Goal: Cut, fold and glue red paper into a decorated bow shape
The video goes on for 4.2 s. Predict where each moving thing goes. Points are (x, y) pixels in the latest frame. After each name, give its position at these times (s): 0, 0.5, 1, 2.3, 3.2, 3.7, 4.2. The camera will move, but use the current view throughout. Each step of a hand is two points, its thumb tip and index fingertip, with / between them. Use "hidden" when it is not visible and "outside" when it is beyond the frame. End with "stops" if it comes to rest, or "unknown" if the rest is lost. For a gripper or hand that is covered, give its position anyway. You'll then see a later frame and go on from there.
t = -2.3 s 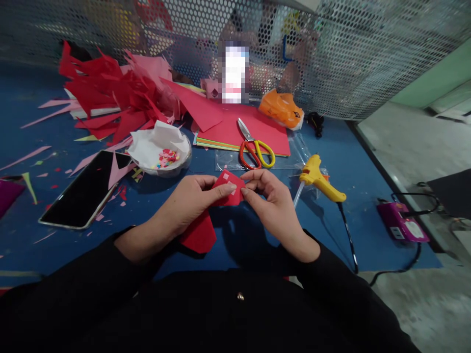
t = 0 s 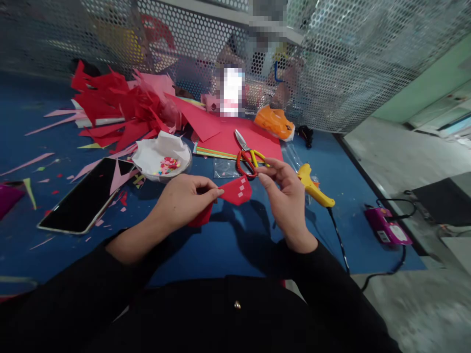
red paper bow cutout with pink squares: (219, 194) (228, 199) (231, 185) (227, 185) (227, 187) (211, 189) (213, 188)
yellow hot glue gun: (311, 184) (311, 184) (311, 184) (305, 182) (275, 189) (237, 198) (231, 203)
left hand: (225, 189)/(219, 201) (225, 189)/(226, 190) (189, 161)/(189, 158) (207, 176)/(204, 178) (207, 176)/(207, 181) (204, 180)/(208, 181) (203, 178)/(208, 180)
right hand: (260, 174)/(264, 162) (242, 190)/(239, 190) (258, 178)/(255, 169) (312, 196)/(312, 180) unknown

